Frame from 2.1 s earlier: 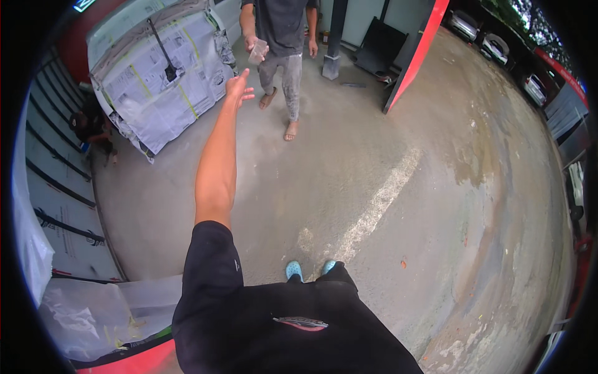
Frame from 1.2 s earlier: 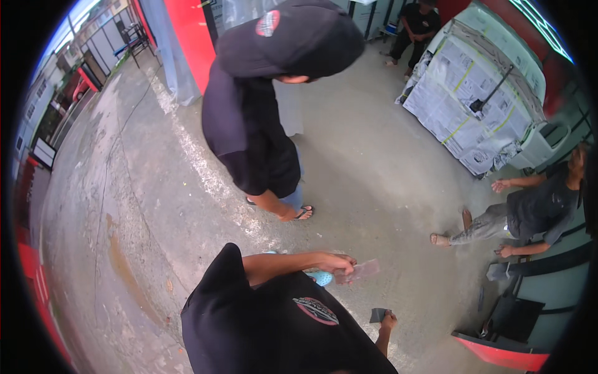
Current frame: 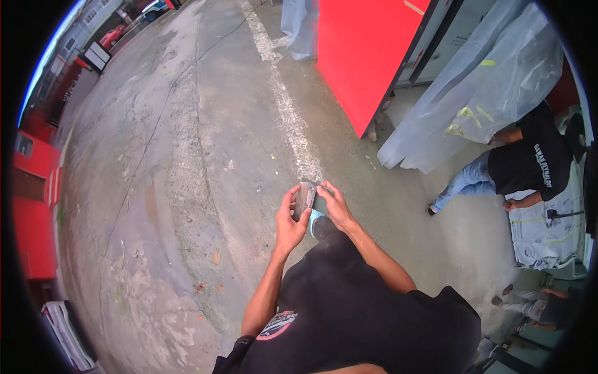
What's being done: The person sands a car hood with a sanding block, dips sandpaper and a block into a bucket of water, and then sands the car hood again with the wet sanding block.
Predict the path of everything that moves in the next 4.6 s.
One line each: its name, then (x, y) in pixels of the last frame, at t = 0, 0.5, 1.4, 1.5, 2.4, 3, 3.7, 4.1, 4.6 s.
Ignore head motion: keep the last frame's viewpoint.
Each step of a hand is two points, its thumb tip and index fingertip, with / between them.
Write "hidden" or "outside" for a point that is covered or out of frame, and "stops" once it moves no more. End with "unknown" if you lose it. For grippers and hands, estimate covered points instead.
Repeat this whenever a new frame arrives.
reddish-brown sanding block: (304, 201) (262, 110) (244, 23) (239, 19) outside outside outside outside outside
dark gray sandpaper: (320, 200) (276, 113) (267, 30) (264, 22) outside outside outside outside outside
translucent plastic curtain: (299, 28) (299, 28) (299, 28) (299, 28) (299, 28) outside outside outside outside
left hand: (308, 208)/(299, 183) (270, 124)/(258, 109) (245, 29)/(243, 27) (238, 24)/(236, 25) outside outside outside outside outside
right hand: (317, 186)/(315, 188) (278, 98)/(270, 108) (270, 26)/(272, 27) (268, 18)/(270, 18) outside outside outside outside outside

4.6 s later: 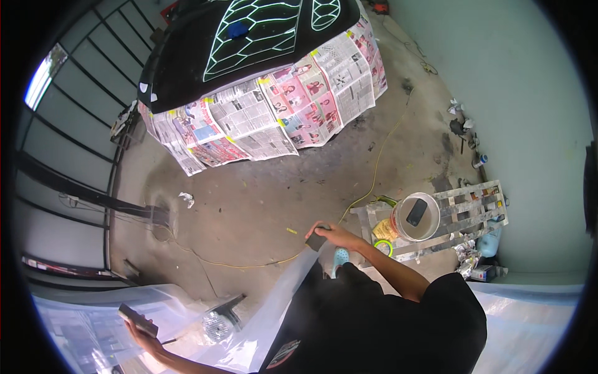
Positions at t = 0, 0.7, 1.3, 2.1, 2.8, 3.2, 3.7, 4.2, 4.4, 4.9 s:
reddish-brown sanding block: (138, 321) (391, 205) (395, 212) (401, 220) (392, 216) (386, 220) (402, 215) (406, 218) (405, 213) (404, 212)
dark gray sandpaper: (317, 239) (387, 231) (402, 270) (411, 238) hidden hidden (404, 230) (406, 228) (408, 227) (409, 221)
translucent plastic curtain: (206, 332) (517, 284) stops
left hand: (130, 316)/(127, 308) (403, 205)/(399, 198) (400, 223)/(398, 211) (408, 226)/(404, 221) (404, 219)/(402, 217) (406, 224)/(397, 220) (414, 217)/(411, 220) (408, 223)/(420, 216) (414, 215)/(421, 213) (411, 214)/(419, 212)
right hand: (312, 232)/(307, 237) (397, 232)/(394, 226) (410, 276)/(411, 269) (412, 237)/(421, 235) (404, 221)/(399, 222) (402, 225)/(399, 218) (414, 233)/(414, 225) (419, 228)/(414, 220) (420, 232)/(416, 222) (428, 228)/(418, 214)

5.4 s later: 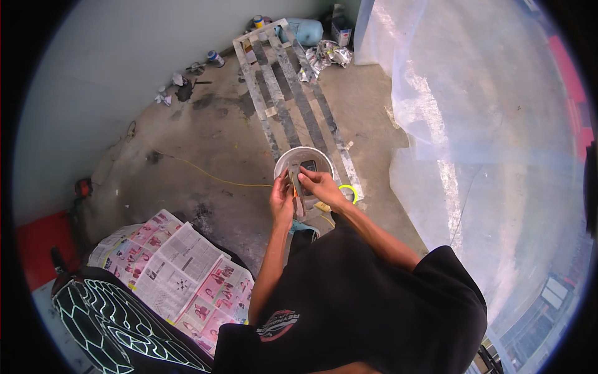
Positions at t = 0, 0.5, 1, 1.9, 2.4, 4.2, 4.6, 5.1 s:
reddish-brown sanding block: (295, 192) (292, 189) (289, 189) (308, 171) (294, 203) outside outside outside
dark gray sandpaper: (295, 180) (292, 177) (289, 178) (306, 166) (288, 187) outside outside outside
left hand: (292, 182)/(286, 166) (290, 181)/(282, 163) (285, 182)/(281, 165) (305, 163)/(297, 161) (299, 187)/(293, 186) outside outside outside
right hand: (298, 175)/(297, 167) (295, 175)/(294, 163) (291, 180)/(294, 167) (309, 159)/(299, 166) (312, 151)/(315, 152) outside outside (207, 369)/(201, 365)

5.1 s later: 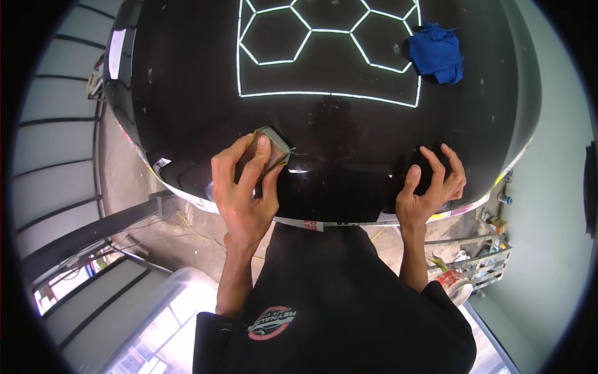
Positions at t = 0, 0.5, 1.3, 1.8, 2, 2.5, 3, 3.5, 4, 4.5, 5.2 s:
reddish-brown sanding block: (265, 159) (259, 146) (259, 149) (253, 154) (251, 152) (250, 149) (248, 146) (248, 148) (253, 157) (252, 151) (252, 145)
dark gray sandpaper: (271, 149) (264, 137) (264, 141) (258, 144) (256, 142) (256, 138) (254, 135) (254, 138) (258, 147) (257, 141) (257, 135)
left hand: (270, 163)/(267, 136) (261, 161)/(263, 132) (262, 161)/(260, 132) (258, 157)/(254, 130) (255, 157)/(252, 130) (253, 154)/(251, 127) (253, 152)/(250, 125) (251, 152)/(250, 125) (255, 160)/(254, 134) (253, 154)/(252, 128) (257, 150)/(253, 125)
right hand: (418, 162)/(425, 149) (415, 166)/(414, 157) (417, 168)/(412, 161) stops

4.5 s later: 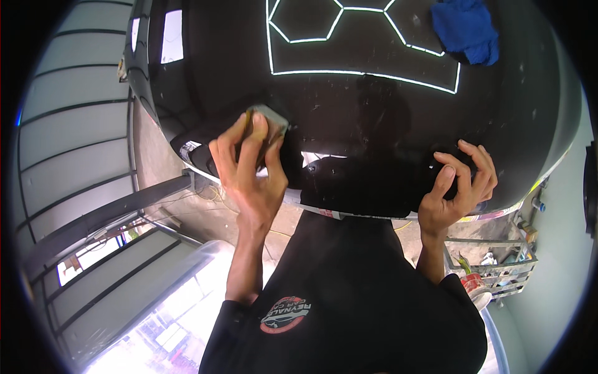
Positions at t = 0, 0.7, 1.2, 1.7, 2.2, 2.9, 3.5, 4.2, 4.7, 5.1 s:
reddish-brown sanding block: (263, 135) (263, 128) (273, 132) (244, 151) (221, 167) (222, 171) (214, 175) (224, 181) (211, 203) (215, 203)
dark gray sandpaper: (269, 124) (268, 118) (276, 122) (247, 139) (222, 155) (224, 158) (214, 162) (226, 169) (211, 191) (215, 192)
blue cloth: (464, 31) (464, 31) (464, 31) (464, 31) (464, 31) (463, 30) (282, 69) (274, 165) outside (489, 24)
left hand: (266, 137)/(262, 111) (271, 132)/(262, 108) (277, 131)/(269, 108) unknown
right hand: (445, 162)/(437, 155) (445, 160)/(437, 153) (451, 158)/(441, 152) (357, 147)/(349, 121) (324, 136)/(311, 114) (409, 47)/(430, 22) (276, 83)/(278, 68) (272, 150)/(277, 140) outside outside

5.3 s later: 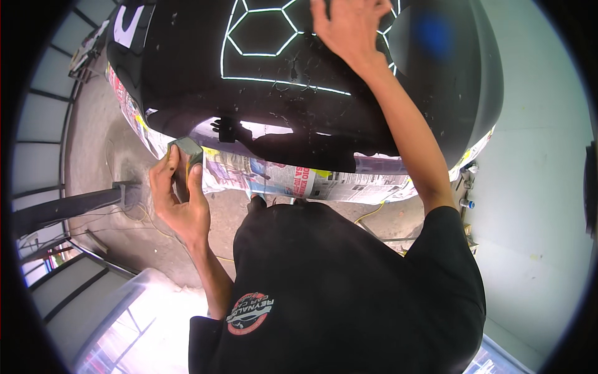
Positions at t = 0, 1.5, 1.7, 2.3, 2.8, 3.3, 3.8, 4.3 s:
reddish-brown sanding block: (184, 167) (184, 151) (181, 152) (188, 186) (210, 214) (191, 238) (184, 254) (184, 248)
dark gray sandpaper: (187, 152) (188, 136) (185, 137) (188, 171) (210, 200) (191, 227) (185, 244) (185, 238)
left hand: (190, 166)/(175, 146) (195, 146)/(177, 128) (191, 147)/(173, 128) (197, 181)/(176, 166) (217, 209)/(199, 196) (197, 234)/(183, 222) (191, 251)/(175, 238) (190, 245)/(174, 232)
right hand: outside (247, 70)/(237, 57) (235, 165)/(220, 158) (284, 248)/(280, 242) (286, 240)/(292, 234) (300, 148)/(304, 132) (315, 77)/(318, 57) (316, 86)/(315, 71)

